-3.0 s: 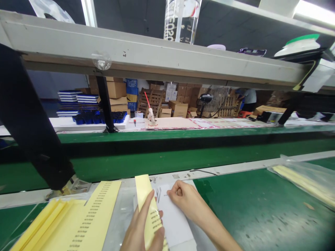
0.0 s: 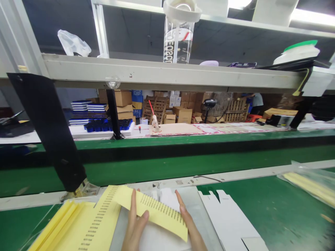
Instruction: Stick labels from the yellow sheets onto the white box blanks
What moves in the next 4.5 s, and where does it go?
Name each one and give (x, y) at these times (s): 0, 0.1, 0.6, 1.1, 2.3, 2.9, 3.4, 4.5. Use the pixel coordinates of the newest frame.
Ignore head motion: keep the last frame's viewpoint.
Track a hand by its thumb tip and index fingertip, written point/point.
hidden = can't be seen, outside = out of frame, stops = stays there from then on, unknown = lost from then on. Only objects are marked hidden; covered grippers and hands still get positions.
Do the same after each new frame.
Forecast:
yellow label strip: (152, 211) (152, 211) (150, 211) (125, 203) (156, 212) (156, 216) (156, 217) (148, 209)
white box blank: (163, 236) (164, 236) (164, 238) (175, 222) stops
left hand: (142, 200)/(134, 190) (141, 200)/(133, 189) (140, 196)/(129, 187) (124, 186)/(115, 173) (168, 224)/(153, 193) (164, 227)/(149, 197) (163, 228)/(149, 196) (157, 208)/(143, 183)
right hand: (183, 204)/(174, 191) (184, 203)/(175, 191) (179, 183)/(163, 187) (192, 201)/(187, 195) (175, 187)/(184, 200) (171, 193)/(180, 206) (172, 195)/(181, 206) (173, 206)/(176, 199)

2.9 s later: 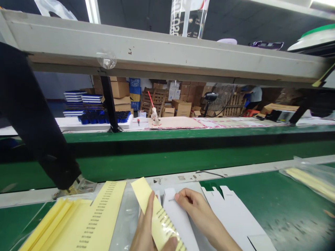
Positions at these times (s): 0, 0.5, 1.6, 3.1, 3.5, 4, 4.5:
yellow label strip: (159, 216) (159, 217) (151, 212) (155, 216) stops
white box blank: (181, 222) (181, 222) (180, 225) (245, 225) stops
left hand: (168, 229)/(151, 194) (168, 231)/(151, 194) (163, 213)/(144, 181) (158, 239)/(153, 192) stops
right hand: (176, 192)/(185, 205) (176, 193)/(186, 206) (178, 205)/(180, 197) (181, 186)/(186, 200) (178, 191)/(185, 203) stops

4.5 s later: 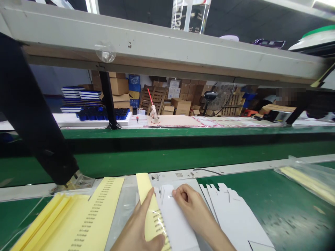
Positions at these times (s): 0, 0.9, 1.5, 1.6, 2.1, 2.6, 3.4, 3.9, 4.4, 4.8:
yellow label strip: (152, 212) (152, 212) (153, 213) (153, 213) (153, 214) (145, 204) (151, 208) (151, 210) stops
white box blank: (177, 220) (177, 220) (177, 220) (177, 220) (177, 223) (224, 210) (237, 219) stops
left hand: (156, 234)/(151, 190) (156, 235)/(151, 191) (155, 236)/(150, 191) (155, 236)/(150, 191) (156, 233)/(151, 191) (153, 216)/(149, 179) (153, 229)/(152, 190) (154, 227)/(152, 192) (155, 226)/(153, 193) (157, 225)/(153, 193)
right hand: (175, 189)/(182, 201) (175, 189)/(182, 200) (175, 191)/(179, 199) (176, 191)/(180, 198) (175, 189)/(177, 195) (224, 182)/(222, 179) (171, 185)/(175, 196) (168, 186)/(177, 198) (168, 188)/(173, 198) (169, 187)/(175, 186)

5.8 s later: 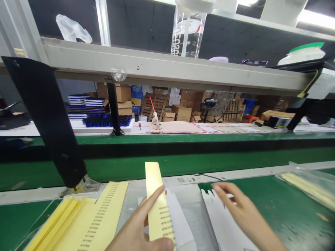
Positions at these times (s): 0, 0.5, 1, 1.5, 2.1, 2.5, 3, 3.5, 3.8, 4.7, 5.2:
yellow label strip: (158, 206) (157, 210) (153, 212) (153, 212) (154, 213) (154, 212) (153, 208) (158, 209) (152, 214) stops
white box blank: (180, 223) (180, 223) (180, 223) (180, 223) (180, 223) (177, 223) (236, 221) stops
left hand: (174, 235)/(163, 187) (162, 238)/(159, 191) (156, 233)/(152, 195) (157, 232)/(153, 194) (157, 233)/(153, 195) (158, 230)/(154, 192) (166, 227)/(156, 186) (167, 239)/(161, 191) (157, 231)/(152, 194) stops
right hand: (216, 191)/(215, 193) (170, 199)/(174, 208) (171, 190)/(177, 201) (170, 192)/(176, 202) (173, 192)/(178, 192) (171, 192)/(173, 195) (234, 189)/(236, 186) (169, 207)/(174, 219) (174, 186)/(179, 196) (171, 191)/(174, 202) (171, 192)/(174, 202)

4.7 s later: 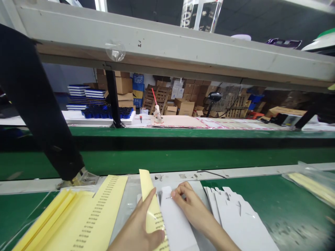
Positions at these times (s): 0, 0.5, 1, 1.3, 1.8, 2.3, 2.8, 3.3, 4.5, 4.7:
white box blank: (177, 222) (177, 222) (178, 223) (178, 221) (242, 223) stops
left hand: (156, 231)/(153, 191) (156, 231)/(153, 191) (156, 230)/(152, 190) (158, 222)/(151, 181) (163, 233)/(155, 182) (158, 233)/(156, 184) (160, 230)/(157, 187) (161, 230)/(157, 187) (158, 227)/(151, 190) (158, 227)/(152, 190)
right hand: (174, 189)/(177, 201) (173, 190)/(176, 200) (170, 191)/(174, 194) (179, 186)/(177, 191) (230, 186)/(228, 186) (172, 201)/(174, 213) (171, 199)/(173, 209) (170, 200)/(172, 211) (170, 190)/(173, 199) (170, 190)/(173, 200)

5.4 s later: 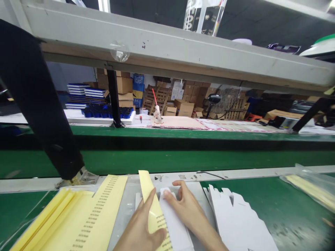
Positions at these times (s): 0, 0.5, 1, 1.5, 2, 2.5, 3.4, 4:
yellow label strip: (154, 211) (153, 207) (149, 203) (158, 203) (150, 204) (151, 205) stops
white box blank: (176, 223) (176, 222) (239, 218) (244, 219) stops
left hand: (157, 227)/(152, 190) (161, 221)/(152, 183) (163, 220)/(153, 175) (169, 233)/(163, 185) (154, 222)/(150, 182) (153, 224)/(150, 187) stops
right hand: (169, 191)/(173, 188) (172, 199)/(174, 194) (245, 192)/(242, 187) (171, 218)/(174, 223) (174, 190)/(175, 200) (171, 191)/(174, 201) (171, 191)/(172, 201) (172, 193)/(178, 195)

